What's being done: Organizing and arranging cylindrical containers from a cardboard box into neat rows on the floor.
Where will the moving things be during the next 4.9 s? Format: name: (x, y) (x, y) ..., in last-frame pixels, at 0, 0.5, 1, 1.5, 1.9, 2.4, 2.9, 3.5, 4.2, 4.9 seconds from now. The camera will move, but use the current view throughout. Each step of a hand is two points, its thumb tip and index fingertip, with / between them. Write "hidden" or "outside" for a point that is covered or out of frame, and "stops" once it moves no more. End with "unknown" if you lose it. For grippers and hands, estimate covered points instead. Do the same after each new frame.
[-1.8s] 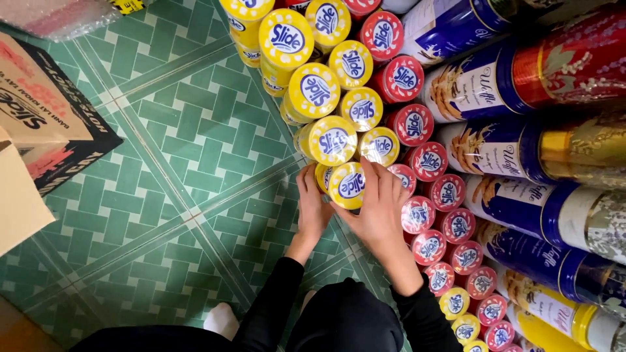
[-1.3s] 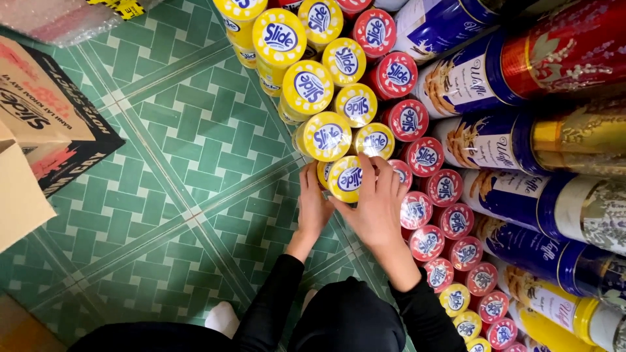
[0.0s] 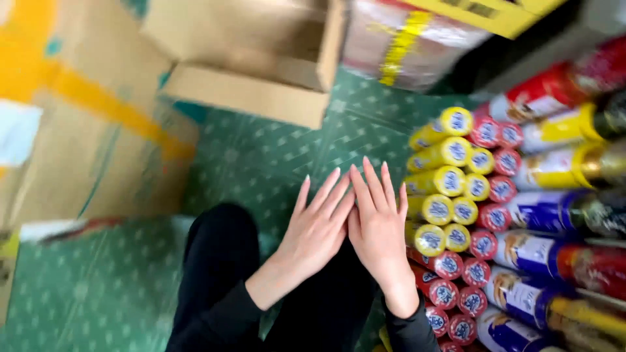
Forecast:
large taped cardboard box: (88, 117) (88, 117) (88, 117) (92, 92) (104, 101) (162, 146) (163, 156) (185, 171) stops
yellow Slide chip can: hidden hidden hidden outside outside outside outside (97, 279) (18, 284) outside
yellow Slide chip can: hidden outside outside outside outside outside outside (86, 303) (81, 301) outside
left hand: (341, 220)/(357, 185) (137, 209)/(101, 169) outside outside outside outside outside/(13, 351) (57, 276)/(55, 289) (101, 274)/(96, 282) outside
right hand: (354, 206)/(351, 169) (128, 206)/(90, 167) outside outside outside outside (18, 298)/(7, 336) (134, 292)/(102, 243) (79, 295)/(25, 253) unknown

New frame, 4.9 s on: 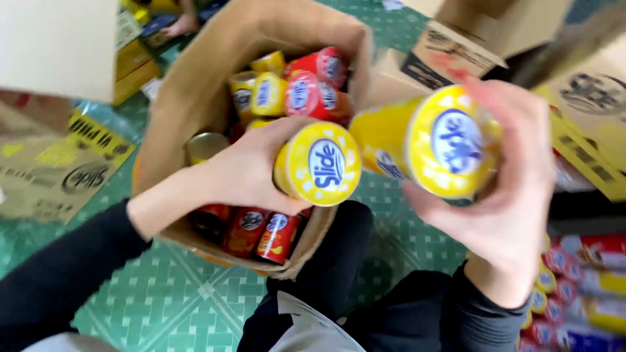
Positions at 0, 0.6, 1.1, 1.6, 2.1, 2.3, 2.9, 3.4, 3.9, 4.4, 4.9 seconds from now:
large taped cardboard box: (254, 137) (254, 137) (254, 137) (254, 137) (254, 137) (254, 137) (254, 137) (254, 137) (254, 137) (254, 137) (260, 111)
yellow Slide chip can: (430, 142) (584, 297) outside outside outside outside (465, 351) (461, 346) stops
yellow Slide chip can: (318, 163) (458, 274) (451, 341) (435, 339) (435, 330) (437, 332) (435, 331) (428, 325) stops
left hand: (310, 205)/(334, 131) (468, 304)/(469, 255) outside/(454, 326) outside/(437, 325) (429, 348)/(439, 321) (435, 351)/(442, 324) (434, 351)/(441, 324) outside/(426, 324) outside (183, 290)/(232, 237) (207, 268)/(213, 270)
right hand: (412, 174)/(466, 94) (534, 307)/(608, 288) outside outside (444, 351)/outside (447, 350)/outside (446, 351)/outside outside outside (263, 251)/(213, 290) (274, 272)/(248, 282)

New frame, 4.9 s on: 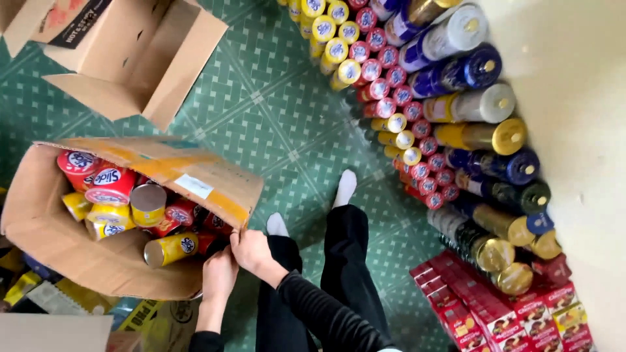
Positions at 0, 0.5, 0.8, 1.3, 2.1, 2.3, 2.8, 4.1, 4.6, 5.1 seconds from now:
large taped cardboard box: (137, 215) (240, 218) (256, 215) (268, 213) stops
yellow Slide chip can: (148, 204) (148, 204) (148, 204) (285, 197) (297, 209) (334, 201) (466, 106) (379, 75) (383, 72) (382, 79)
yellow Slide chip can: (172, 249) (172, 249) (172, 249) (282, 243) (284, 232) (297, 215) (406, 124) (352, 96) (351, 108) (356, 105)
left hand: (233, 256)/(235, 253) (341, 233)/(342, 233) (360, 229)/(343, 227) (290, 251)/(264, 230) (293, 237)/(265, 210) (308, 223)/(272, 194) (425, 135)/(395, 94) (366, 95)/(344, 90) (348, 102)/(335, 109) (342, 98)/(355, 102)
right hand: (235, 231)/(241, 241) (350, 212)/(352, 225) (353, 210)/(363, 232) (276, 202)/(274, 189) (293, 230)/(305, 188) (324, 229)/(348, 180) (449, 145)/(478, 85) (378, 93)/(390, 63) (386, 88)/(398, 59) (382, 96)/(394, 68)

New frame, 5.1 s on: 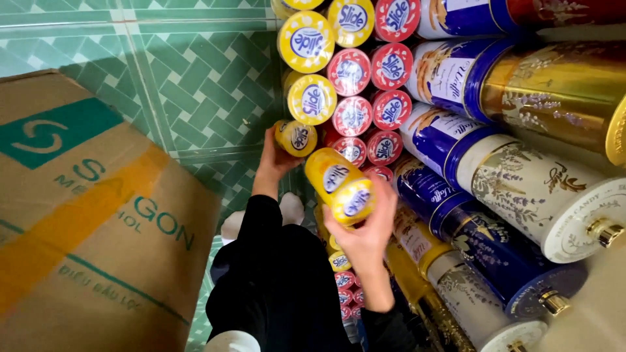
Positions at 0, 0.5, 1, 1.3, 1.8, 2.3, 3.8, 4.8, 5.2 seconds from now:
large taped cardboard box: (103, 215) (103, 215) (103, 215) (103, 215) (103, 215) (38, 217) outside stops
yellow Slide chip can: (339, 185) (303, 168) (308, 143) (311, 143) (310, 132) stops
yellow Slide chip can: (295, 138) (293, 130) (293, 122) (292, 123) (286, 116) (286, 116) (286, 116) (286, 116) hidden
left hand: (274, 124)/(295, 136) (275, 133)/(291, 135) (275, 123)/(289, 126) (282, 118)/(295, 130) (282, 274)/(275, 249) outside outside outside unknown
right hand: (323, 208)/(374, 174) (291, 191)/(319, 153) (295, 162)/(318, 128) (293, 164)/(318, 138) (303, 333)/(326, 302) outside unknown

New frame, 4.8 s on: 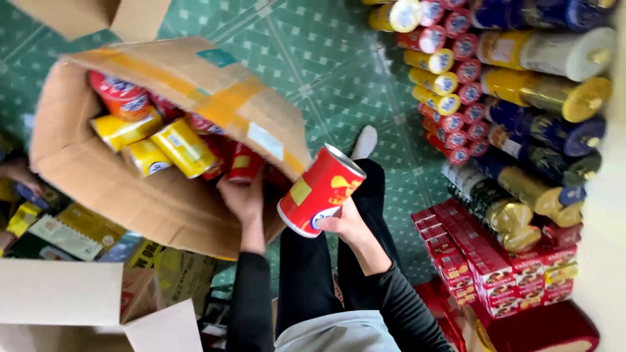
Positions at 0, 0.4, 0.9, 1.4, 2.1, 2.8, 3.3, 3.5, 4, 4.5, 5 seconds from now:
red Slide chip can: (321, 191) (438, 189) (488, 99) (447, 60) (408, 54) (408, 51) hidden hidden hidden hidden hidden
red Slide chip can: (245, 163) (336, 213) (425, 78) (395, 55) (390, 48) (395, 48) hidden hidden hidden hidden hidden
red Slide chip can: hidden hidden hidden hidden hidden hidden (248, 167) (248, 167) (240, 172) (233, 178) (234, 184)
left hand: (264, 164)/(231, 166) (357, 232)/(298, 225) (428, 95)/(413, 63) (402, 64)/(387, 46) (404, 58)/(382, 44) (398, 52)/(380, 41) (388, 132)/(381, 120) (359, 174)/(349, 172) (254, 198)/(239, 194) (201, 152)/(186, 136) (211, 163)/(176, 143)
right hand: (313, 226)/(315, 183) (452, 224)/(442, 189) (489, 119)/(523, 88) (440, 70)/(466, 42) (402, 65)/(411, 46) (401, 68)/(409, 47) (388, 109)/(381, 104) (353, 157)/(341, 156) (254, 206)/(238, 209) (251, 175)/(229, 155) (244, 189)/(211, 164)

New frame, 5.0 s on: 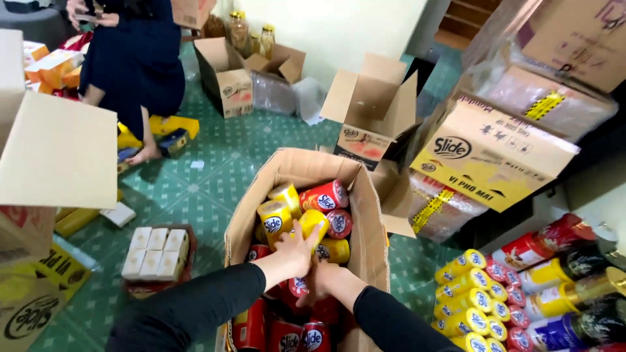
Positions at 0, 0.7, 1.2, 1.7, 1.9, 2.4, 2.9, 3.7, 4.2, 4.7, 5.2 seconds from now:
red Slide chip can: (298, 289) (367, 306) outside outside outside outside outside outside outside outside outside
yellow Slide chip can: (311, 229) (324, 218) outside outside outside outside outside outside hidden hidden hidden
left hand: (304, 261)/(316, 224) (331, 229)/(315, 202) outside/(496, 314) outside outside outside outside outside outside outside outside
right hand: (296, 306)/(298, 262) (379, 326)/(365, 270) outside outside outside outside outside outside outside outside outside

